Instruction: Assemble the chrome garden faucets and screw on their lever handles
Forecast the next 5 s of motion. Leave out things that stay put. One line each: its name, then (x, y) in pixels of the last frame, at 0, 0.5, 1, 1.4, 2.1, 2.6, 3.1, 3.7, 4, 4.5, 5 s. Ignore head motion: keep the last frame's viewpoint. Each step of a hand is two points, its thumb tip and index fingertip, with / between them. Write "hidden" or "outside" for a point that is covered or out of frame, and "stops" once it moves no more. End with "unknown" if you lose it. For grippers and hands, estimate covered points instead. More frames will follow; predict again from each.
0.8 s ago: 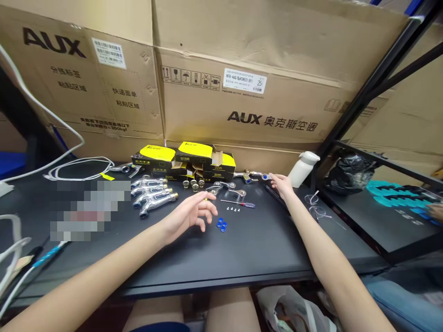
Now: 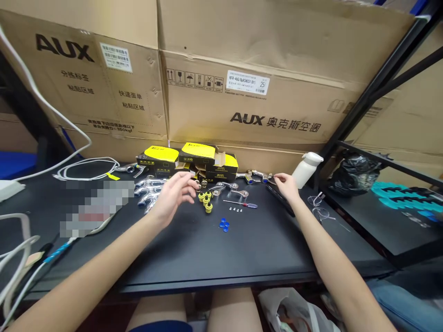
chrome faucet body: (152, 203) (152, 203) (152, 203) (168, 198) (175, 202) (151, 198) (151, 198) (167, 202) (175, 203) (206, 190) (216, 194)
brass and chrome spout nozzle: hidden hidden hidden hidden hidden hidden hidden (226, 195) (229, 197) (218, 209) (222, 203)
left hand: (193, 177)/(195, 179) (185, 173)/(182, 175) (178, 183)/(176, 182) (179, 198)/(174, 198) (185, 203)/(180, 201) (196, 194)/(194, 189) (200, 190)/(202, 189) (193, 198)/(196, 197) (180, 206)/(182, 202) (202, 189)/(197, 180) (212, 206)/(200, 203)
right hand: (275, 179)/(272, 179) (279, 197)/(283, 195) unknown

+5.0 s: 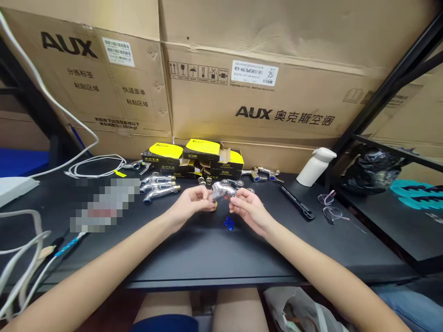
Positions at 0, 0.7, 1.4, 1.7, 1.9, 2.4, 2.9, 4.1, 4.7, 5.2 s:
chrome faucet body: (221, 192) (215, 200) (215, 205) (215, 208) (214, 207) (217, 209) (215, 209) (219, 215) (219, 212) (220, 209)
brass and chrome spout nozzle: (227, 201) (234, 193) (230, 196) (228, 198) (227, 198) (229, 197) (229, 197) (234, 203) (236, 201) (236, 198)
left hand: (216, 204)/(205, 201) (224, 212)/(222, 191) (227, 215)/(225, 195) (227, 215)/(224, 197) (225, 210)/(225, 199) (223, 205)/(227, 199) (221, 203)/(227, 201) (225, 212)/(229, 205) (226, 214)/(230, 204) (226, 214)/(230, 201)
right hand: (232, 200)/(236, 197) (232, 199)/(235, 191) (233, 202)/(229, 197) (233, 203)/(228, 201) (235, 203)/(227, 202) (234, 202)/(229, 200) (233, 203)/(228, 201) (234, 201)/(232, 199) (235, 202)/(237, 209) (238, 196)/(234, 208)

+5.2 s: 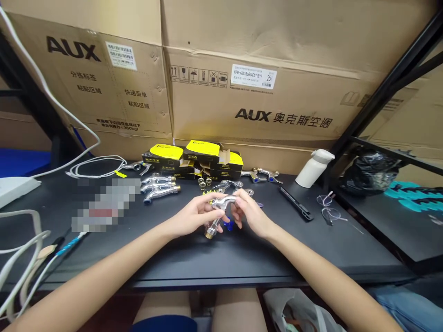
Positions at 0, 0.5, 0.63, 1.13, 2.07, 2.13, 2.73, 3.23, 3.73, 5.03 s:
chrome faucet body: (219, 209) (218, 206) (218, 207) (195, 188) (188, 208) (186, 208) (168, 213) stops
brass and chrome spout nozzle: (235, 199) (239, 197) (239, 200) (210, 193) (192, 213) hidden hidden hidden hidden hidden
chrome lever handle: hidden hidden hidden hidden (248, 191) (249, 191) (252, 188) (223, 200) (219, 205) (216, 204)
left hand: (225, 214)/(229, 201) (224, 211)/(227, 197) (223, 217)/(228, 198) (198, 199)/(201, 193) (197, 195)/(195, 190) (204, 197)/(202, 192) (216, 213)/(217, 210) (224, 213)/(223, 204) (223, 217)/(223, 203) (221, 213)/(221, 205)
right hand: (237, 197)/(233, 208) (232, 202)/(232, 195) (232, 204)/(233, 200) (235, 194)/(232, 188) (244, 189)/(242, 188) (243, 190)/(242, 188) (248, 191)/(248, 189) (230, 206)/(227, 196) (227, 208)/(222, 202) (235, 202)/(232, 203)

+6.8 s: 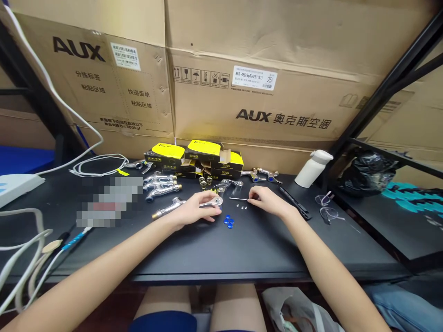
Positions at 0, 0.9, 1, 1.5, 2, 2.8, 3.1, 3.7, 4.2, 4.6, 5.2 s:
chrome lever handle: (214, 202) (219, 208) (220, 208) (220, 210) (221, 209) (220, 209) (220, 209) (219, 208) (220, 209) (216, 201) (216, 201)
small silver screw: (219, 201) (225, 208) (225, 208) (224, 209) hidden hidden hidden hidden hidden hidden hidden
red and blue screwdriver: (248, 199) (250, 188) (250, 188) (248, 190) stops
left hand: (222, 211)/(222, 203) (225, 219)/(225, 211) (225, 219)/(225, 211) (226, 221)/(227, 212) (226, 220)/(228, 210) (226, 219)/(228, 214) (226, 220)/(227, 211) (225, 218)/(226, 208) (225, 216)/(225, 210) (221, 206)/(224, 199) (221, 207)/(224, 200)
right hand: (249, 200)/(251, 201) (255, 180)/(252, 182) (254, 181)/(252, 182) (252, 182)/(250, 184) (252, 186)/(250, 175) (256, 180)/(256, 184) (259, 178)/(255, 178) (253, 184)/(260, 187) (254, 186)/(261, 186) (258, 183)/(256, 182) (257, 187)/(254, 185)

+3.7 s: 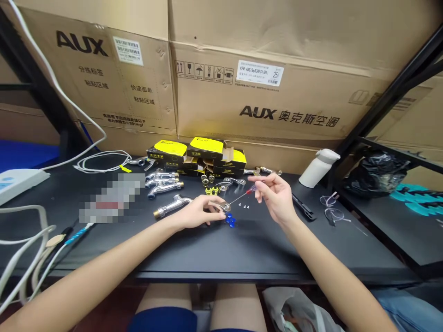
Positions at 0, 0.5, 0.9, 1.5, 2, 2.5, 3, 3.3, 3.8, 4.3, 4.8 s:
chrome lever handle: (221, 207) (222, 208) (218, 200) (218, 200) (215, 194) (214, 199) (215, 201) (213, 200) (208, 187) (211, 190) (218, 200)
small silver screw: hidden hidden hidden hidden hidden hidden hidden hidden hidden (215, 189) (222, 200)
red and blue screwdriver: (250, 191) (253, 191) (251, 188) (251, 190) (249, 191) (240, 200) (238, 202) (239, 201) (249, 194) hidden hidden
small blue cap: (234, 220) (234, 220) (234, 220) (234, 220) (234, 220) (234, 220) (234, 220) (234, 220) (234, 220) (233, 218) (232, 195)
left hand: (227, 217)/(228, 206) (227, 214)/(227, 209) (224, 204)/(226, 197) (223, 206)/(226, 198) (219, 198)/(222, 191) (210, 194)/(219, 188) (210, 194)/(220, 190) (211, 193)/(220, 188) (217, 192)/(214, 183) (220, 197)/(218, 188) (222, 208)/(226, 199)
right hand: (257, 183)/(264, 186) (257, 184)/(265, 185) (261, 182)/(259, 181) (261, 185)/(258, 183) (255, 191)/(251, 188) (238, 204)/(232, 203) (235, 202)/(234, 206) (237, 201)/(235, 204) (250, 196)/(247, 197) (232, 213)/(232, 213) (234, 204)/(234, 204)

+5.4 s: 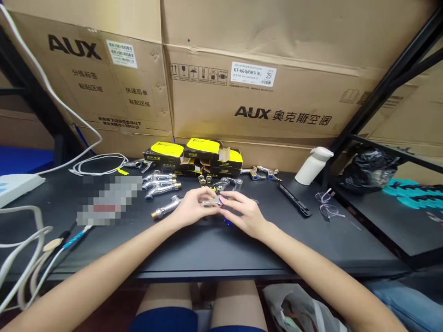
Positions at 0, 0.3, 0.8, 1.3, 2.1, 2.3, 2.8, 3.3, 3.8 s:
chrome faucet body: (167, 208) (173, 206) (181, 203) (210, 193) (215, 198) (215, 197) (212, 196) (209, 194) (209, 198)
brass and chrome spout nozzle: hidden hidden (195, 204) (196, 181) (202, 185) (201, 184) (200, 184) (196, 181) (201, 182)
yellow and brass valve cartridge: hidden (218, 211) (228, 197) (221, 193) (224, 198) (224, 196) (221, 195) hidden hidden
chrome lever handle: (215, 202) (221, 198) (235, 189) (231, 191) (232, 199) (231, 196) (229, 193) (225, 193) (226, 197)
left hand: (223, 212)/(220, 202) (219, 208)/(213, 199) (183, 208)/(189, 201) (216, 201)/(218, 193) (222, 207)/(223, 197) (222, 203)/(222, 196) (221, 203)/(221, 195) (220, 199)/(218, 193) (218, 198)/(219, 196)
right hand: (224, 212)/(219, 203) (227, 201)/(226, 200) (239, 189)/(239, 190) (235, 196)/(233, 188) (236, 191)/(241, 207) (235, 195)/(235, 204) (237, 195)/(242, 173) (229, 204)/(225, 205) (228, 206)/(228, 191)

